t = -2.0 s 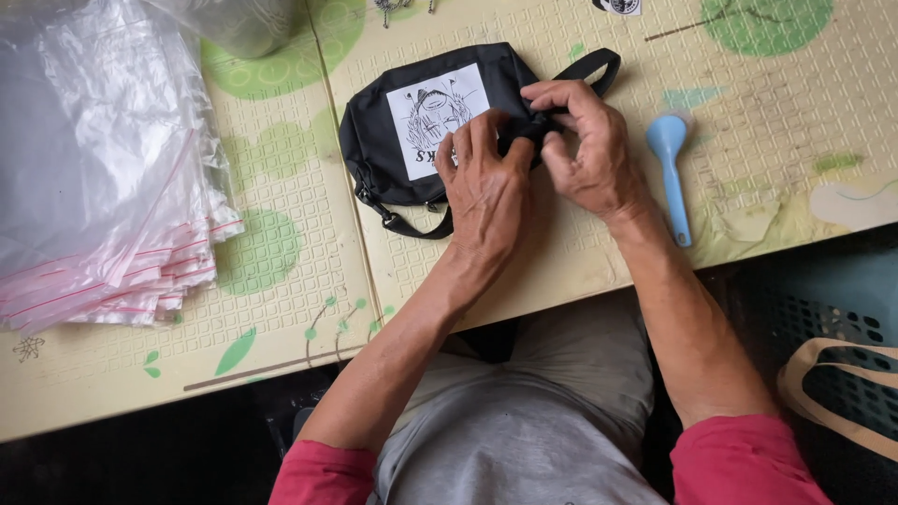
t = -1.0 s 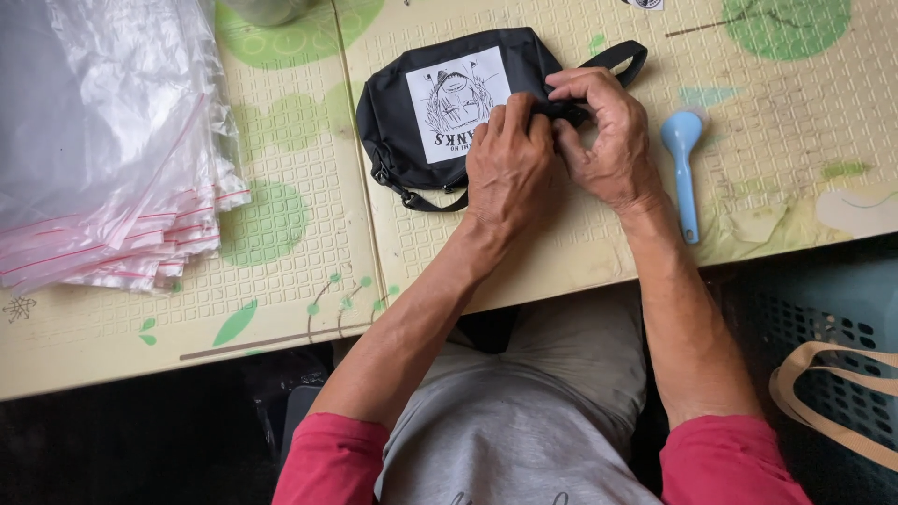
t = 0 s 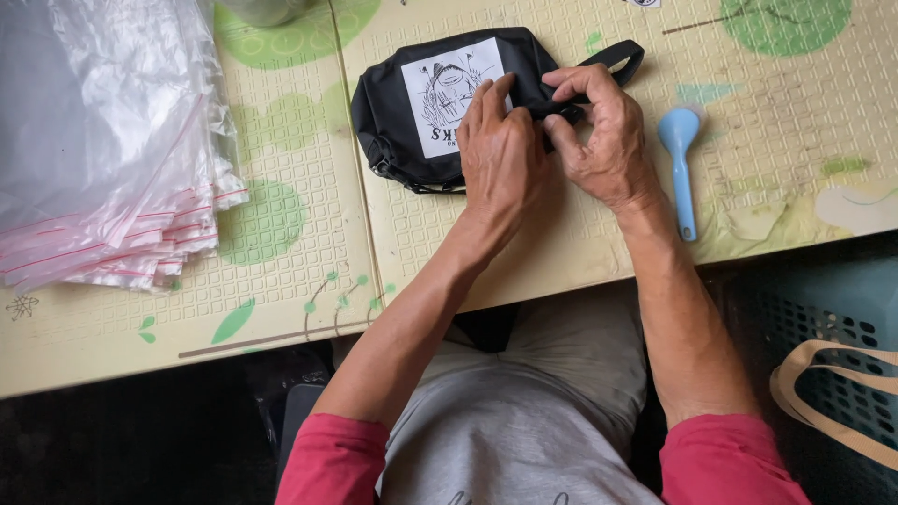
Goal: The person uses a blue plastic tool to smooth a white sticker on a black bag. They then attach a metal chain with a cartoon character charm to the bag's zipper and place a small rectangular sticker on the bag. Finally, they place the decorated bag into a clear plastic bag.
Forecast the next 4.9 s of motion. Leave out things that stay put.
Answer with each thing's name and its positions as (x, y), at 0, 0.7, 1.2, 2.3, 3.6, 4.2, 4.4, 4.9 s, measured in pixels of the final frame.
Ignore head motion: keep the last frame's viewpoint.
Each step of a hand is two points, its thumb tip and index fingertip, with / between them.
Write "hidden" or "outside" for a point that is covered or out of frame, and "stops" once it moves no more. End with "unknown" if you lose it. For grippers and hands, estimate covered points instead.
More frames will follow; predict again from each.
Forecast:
black zip bag with white sticker: (455, 107) (452, 108) (455, 106) (446, 106) (443, 110) (450, 125) stops
left hand: (533, 134)/(526, 145) (522, 141)/(516, 143) (438, 141)/(453, 125) (422, 188)/(432, 169) (426, 186)/(423, 183) (429, 166)/(405, 179) (392, 117)/(383, 101) (372, 120)/(372, 106)
right hand: (557, 119)/(562, 100) (542, 119)/(537, 109) (548, 134)/(541, 101) (444, 188)/(459, 184) (547, 145)/(553, 157) (486, 128)/(498, 64) (487, 132)/(493, 74) (483, 130)/(484, 76)

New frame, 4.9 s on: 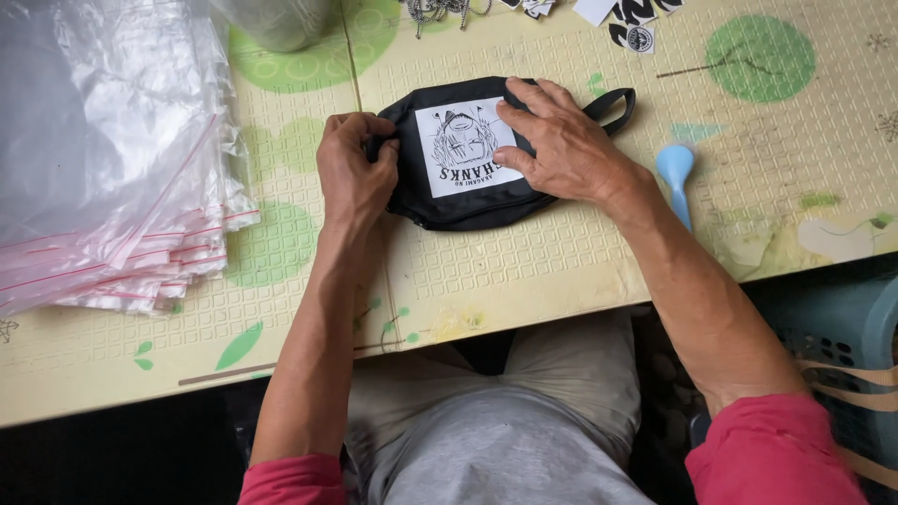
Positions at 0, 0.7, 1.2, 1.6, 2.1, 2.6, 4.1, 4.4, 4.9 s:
metal ball chain: hidden hidden hidden hidden (450, 14) (464, 48) (473, 95) (476, 101) (475, 104)
left hand: (389, 146)/(391, 132) (451, 96)/(448, 91) (448, 78)/(442, 81) (443, 75)/(440, 78) (428, 37)/(418, 39) (462, 62)/(438, 63) (455, 69)/(423, 70) (455, 68)/(426, 68) (454, 75)/(430, 63)
right hand: (498, 159)/(498, 108) (499, 63)/(504, 56) (496, 3)/(494, 7) unknown

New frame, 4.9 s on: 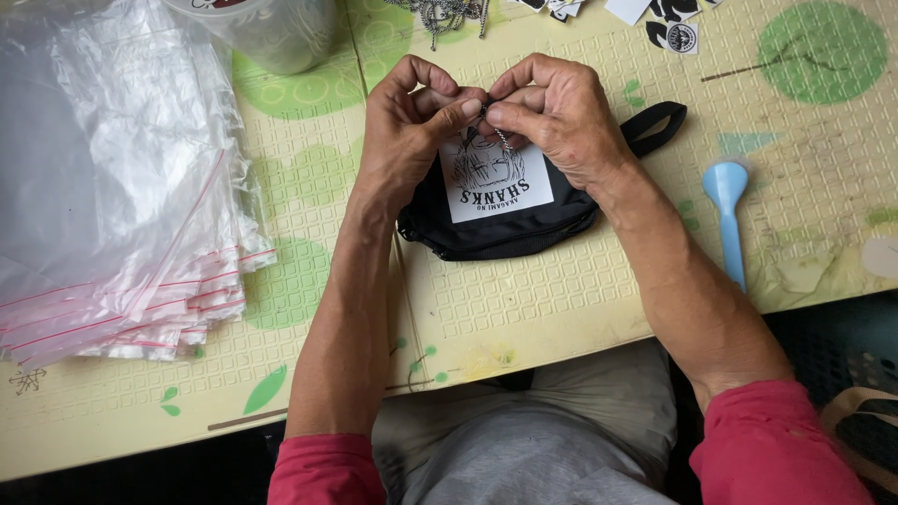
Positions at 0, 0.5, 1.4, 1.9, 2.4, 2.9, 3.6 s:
black zip bag with white sticker: (498, 180) (498, 180) (498, 180) (498, 180) (498, 180) (499, 163) (496, 161)
metal ball chain: (501, 135) (499, 140) (500, 144) (485, 95) (562, 127) hidden hidden
left hand: (477, 106)/(449, 94) (480, 108)/(452, 98) (480, 110)/(454, 108) (482, 88)/(449, 93) (553, 136)/(521, 130) (564, 228)/(580, 210) (569, 229)/(570, 219)
right hand: (485, 115)/(491, 98) (485, 122)/(491, 101) (480, 124)/(491, 103) (468, 118)/(493, 83) (575, 124)/(576, 131) (595, 256)/(586, 264) (602, 262)/(599, 272)

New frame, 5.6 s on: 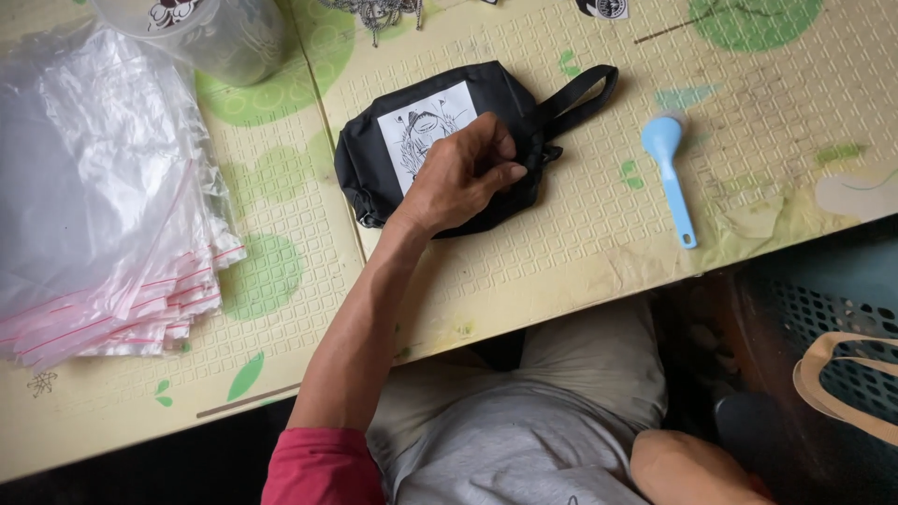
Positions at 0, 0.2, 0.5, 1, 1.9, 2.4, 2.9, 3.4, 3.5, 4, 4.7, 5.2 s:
metal ball chain: hidden hidden (639, 268) (528, 182) (529, 181) (528, 183) (526, 181) (523, 180) (521, 179) (537, 196) (519, 179) (542, 193)

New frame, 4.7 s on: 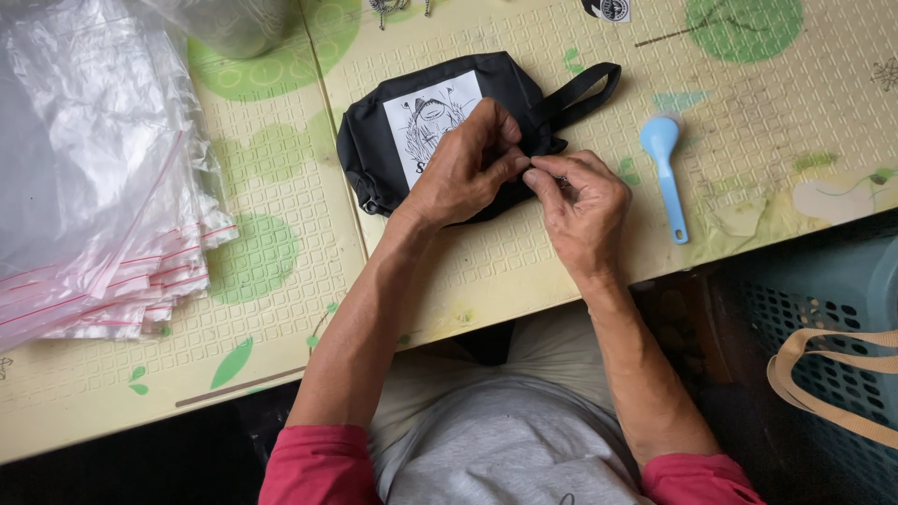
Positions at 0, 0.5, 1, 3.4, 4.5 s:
metal ball chain: (532, 166) (553, 181) (551, 175) (555, 172) (559, 162)
right hand: (531, 166)/(533, 162) (531, 164)/(531, 166) (531, 165)/(532, 169) (532, 161)/(534, 166) (542, 145)/(539, 151)

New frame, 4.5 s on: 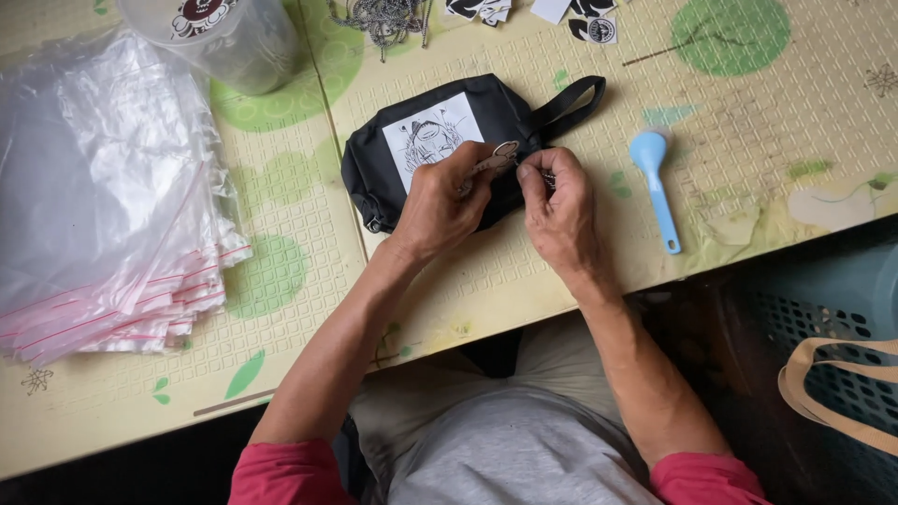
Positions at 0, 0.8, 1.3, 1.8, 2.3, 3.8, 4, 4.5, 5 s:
cartoon character charm: (495, 159) (512, 165) (493, 155) (494, 138) (492, 136) (522, 160) (523, 162) (520, 180) (522, 182)
left hand: (485, 176)/(497, 161) (491, 185)/(507, 172) (481, 170)/(498, 136) (506, 166)/(512, 162) (503, 172)/(504, 168) (486, 184)/(514, 161) (488, 185)/(518, 165) (506, 182)/(507, 188) (513, 162)/(519, 153)

